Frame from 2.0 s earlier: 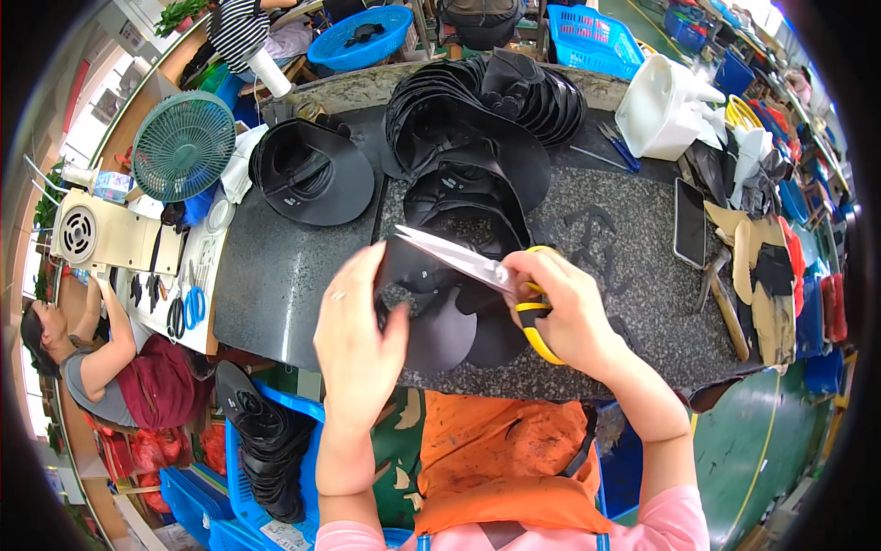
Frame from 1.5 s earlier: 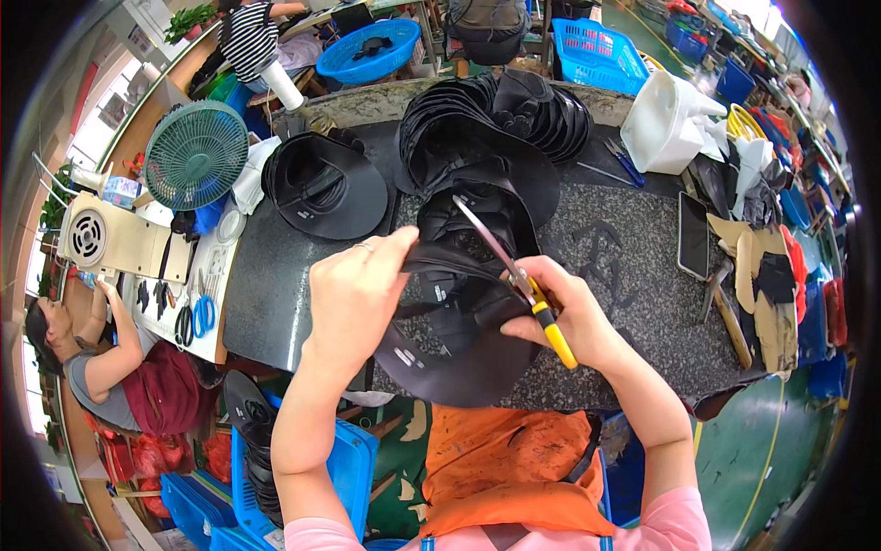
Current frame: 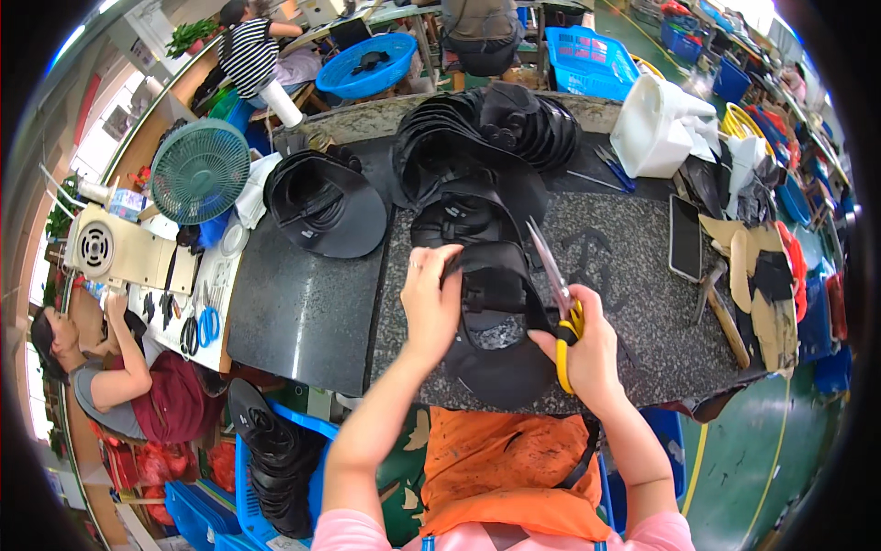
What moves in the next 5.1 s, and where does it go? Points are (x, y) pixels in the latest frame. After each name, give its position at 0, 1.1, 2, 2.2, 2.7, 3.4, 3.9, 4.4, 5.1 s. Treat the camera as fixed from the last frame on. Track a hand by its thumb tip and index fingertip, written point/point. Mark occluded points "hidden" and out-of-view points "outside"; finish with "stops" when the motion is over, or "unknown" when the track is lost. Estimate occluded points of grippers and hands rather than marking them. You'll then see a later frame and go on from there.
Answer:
yellow-handled scissors: (564, 306) (606, 357) (605, 388) (609, 382) (612, 375) (604, 387) (617, 405) (630, 415) (633, 413)
black leather shoe upper: (498, 328) (491, 377) (496, 402) (500, 406) (523, 400) (542, 427) (511, 450) (474, 459) (472, 473)
left hand: (454, 273)/(454, 243) (514, 376)/(518, 356) (506, 444)/(543, 400) (516, 448)/(545, 405) (509, 387)/(520, 324) (552, 371)/(563, 369) (544, 399)/(557, 384) (521, 419)/(536, 399) (532, 434)/(575, 354)
right hand: (540, 331)/(565, 296) (574, 392)/(592, 341) (621, 392)/(612, 356) (621, 384)/(611, 348) (631, 380)/(619, 346) (596, 430)/(588, 385) (620, 452)/(613, 410) (639, 459)/(628, 419) (656, 463)/(639, 406)

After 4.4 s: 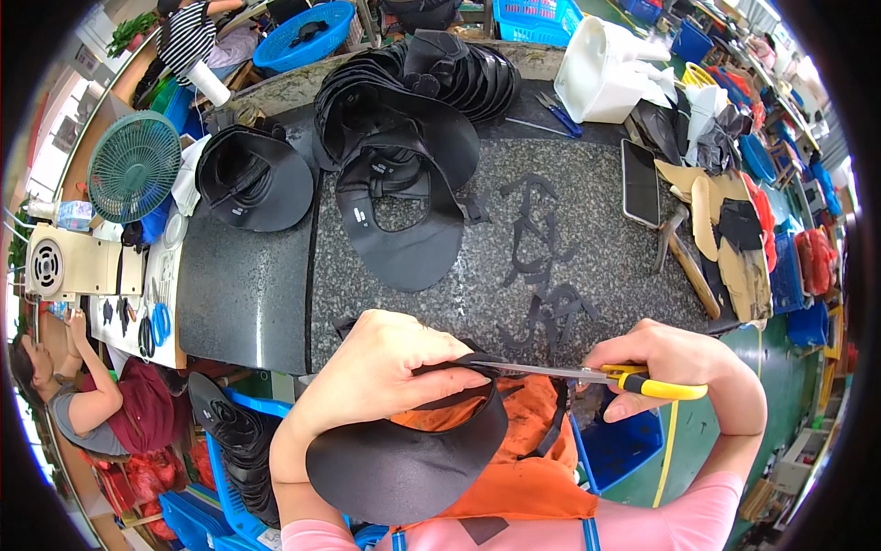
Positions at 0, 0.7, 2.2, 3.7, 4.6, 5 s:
yellow-handled scissors: (589, 375) (591, 373) (574, 358) (582, 340) (570, 366) (533, 337)
black leather shoe upper: (420, 434) (419, 448) (468, 345) (451, 394) (465, 408) (481, 403)
left hand: (463, 387)/(476, 363) (478, 403)/(514, 310) (424, 352)/(389, 277) (436, 338)/(457, 338) (465, 362)/(486, 335) (487, 349)/(494, 317)
right hand: (604, 425)/(587, 379) (624, 429)/(598, 365) (582, 411)/(578, 362) (608, 343)/(589, 299) (581, 406)/(576, 351) (537, 369)/(536, 310)

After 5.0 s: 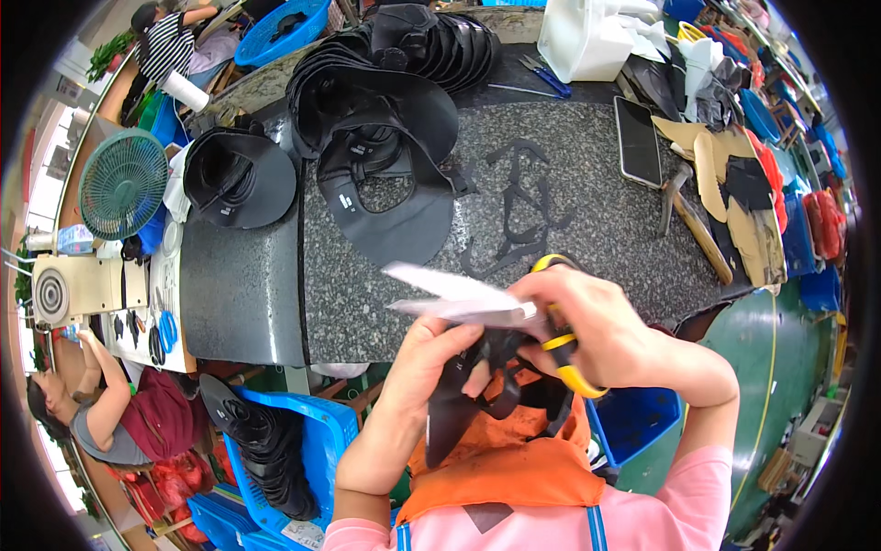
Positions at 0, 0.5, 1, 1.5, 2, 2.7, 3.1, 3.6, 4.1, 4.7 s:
yellow-handled scissors: (526, 313) (488, 284) (556, 328) (562, 351) (567, 367) (570, 369) (566, 367) (558, 371) (561, 339) (542, 304)
black leather shoe upper: (475, 386) (491, 361) (470, 396) (474, 406) (475, 415) (478, 420) (482, 424) (502, 431) (461, 388) (421, 242)
left hand: (478, 328)/(487, 293) (481, 345)/(497, 298) (459, 337)/(454, 328) (463, 352)/(452, 340) (468, 352)/(451, 347) (473, 358)/(455, 352) (470, 361)/(461, 352) (495, 377)/(483, 366) (462, 361)/(456, 320) (431, 353)/(426, 306)
right hand: (534, 348)/(526, 284) (517, 314)/(509, 276) (565, 363)/(558, 309) (577, 389)/(569, 336) (575, 406)/(556, 365) (581, 411)/(557, 369) (577, 402)/(559, 363) (568, 402)/(549, 360) (588, 361)/(562, 323) (549, 332)/(542, 287)

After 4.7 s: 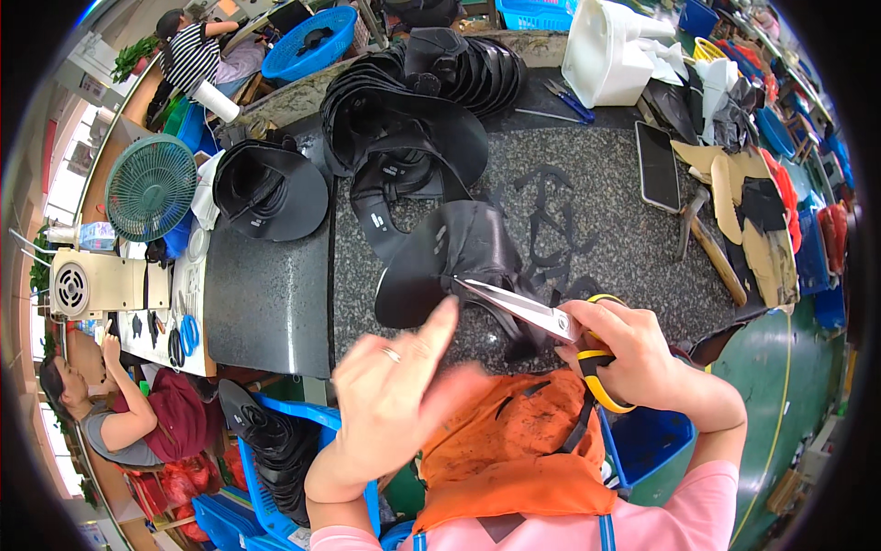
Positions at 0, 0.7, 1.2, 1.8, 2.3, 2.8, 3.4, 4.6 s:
yellow-handled scissors: (564, 326) (577, 328) (599, 305) (618, 266) (636, 274) (625, 308) (632, 300) (595, 326)
black leather shoe upper: (452, 264) (451, 300) (447, 302) (467, 289) (473, 291) (472, 294) (469, 302) (458, 326)
left hand: (459, 370)/(456, 326) (412, 292)/(465, 301) (436, 289)/(452, 321) (468, 264)/(494, 301) (480, 275)/(500, 314) (466, 288)/(481, 326) (444, 302)/(479, 313) (447, 339)/(484, 325)
right hand: (570, 353)/(565, 310) (570, 356)/(569, 314) (615, 323)/(600, 273) (625, 301)/(610, 245) (641, 297)/(630, 240) (631, 328)/(625, 270) (625, 338)/(634, 277) (596, 346)/(615, 280)

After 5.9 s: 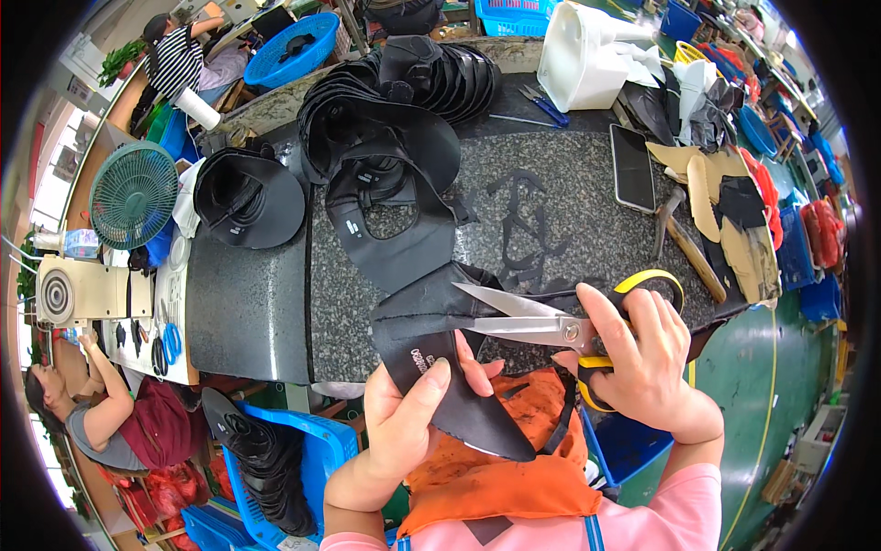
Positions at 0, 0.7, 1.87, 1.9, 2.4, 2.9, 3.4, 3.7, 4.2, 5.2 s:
yellow-handled scissors: (571, 332) (561, 348) (465, 323) (462, 325) (511, 270) (460, 237) (543, 225) (550, 207) (546, 304) (566, 326)
black leather shoe upper: (438, 344) (465, 346) (374, 320) (372, 320) (243, 214) stops
black leather shoe upper: (391, 229) (391, 229) (391, 229) (391, 229) (391, 229) (437, 290) (471, 346) (478, 320) (426, 346) (434, 383)
left hand: (441, 364)/(464, 345) (473, 373)/(489, 350) (367, 326)/(362, 286) (359, 324)/(357, 286) (331, 195)/(295, 160) (396, 242)/(391, 232) (420, 308)/(426, 309) (401, 280)/(398, 279) (433, 334)/(439, 309) (463, 397)/(477, 340)
right hand: (572, 352)/(583, 287) (584, 359)/(568, 300) (466, 330)/(448, 295) (460, 337)/(441, 302) (492, 301)/(497, 257) (491, 268)/(467, 222) (524, 305)/(501, 253) (527, 268)/(524, 217) (535, 339)/(533, 278) (586, 328)/(565, 285)

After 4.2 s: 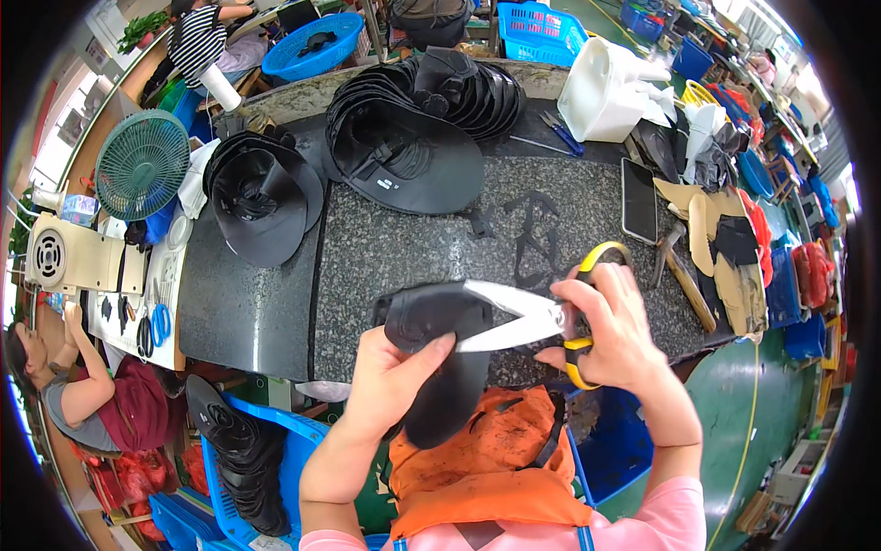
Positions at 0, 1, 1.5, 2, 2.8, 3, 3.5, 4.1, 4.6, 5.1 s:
yellow-handled scissors: (559, 318) (577, 340) (582, 353) (580, 341) (568, 355) (574, 362) (584, 367) (577, 375) (588, 376) (585, 379)
black leather shoe upper: (440, 351) (449, 388) (471, 396) (479, 395) (490, 402) (463, 429) (419, 441) (435, 449) (413, 453) (425, 456)
left hand: (449, 339)/(457, 315) (478, 402)/(494, 347) (503, 402)/(528, 352) (442, 371)/(446, 285) (504, 346)/(514, 335) (489, 358)/(502, 340) (459, 365)/(458, 345) (475, 370)/(475, 354) (458, 382)/(436, 369) (471, 389)/(469, 332)
right hand: (544, 351)/(550, 292) (593, 343)/(581, 301) (604, 345)/(587, 311) (589, 360)/(579, 319) (565, 402)/(552, 354) (579, 413)/(563, 365) (599, 416)/(590, 369) (582, 427)/(566, 380) (612, 427)/(600, 377) (608, 433)/(598, 375)

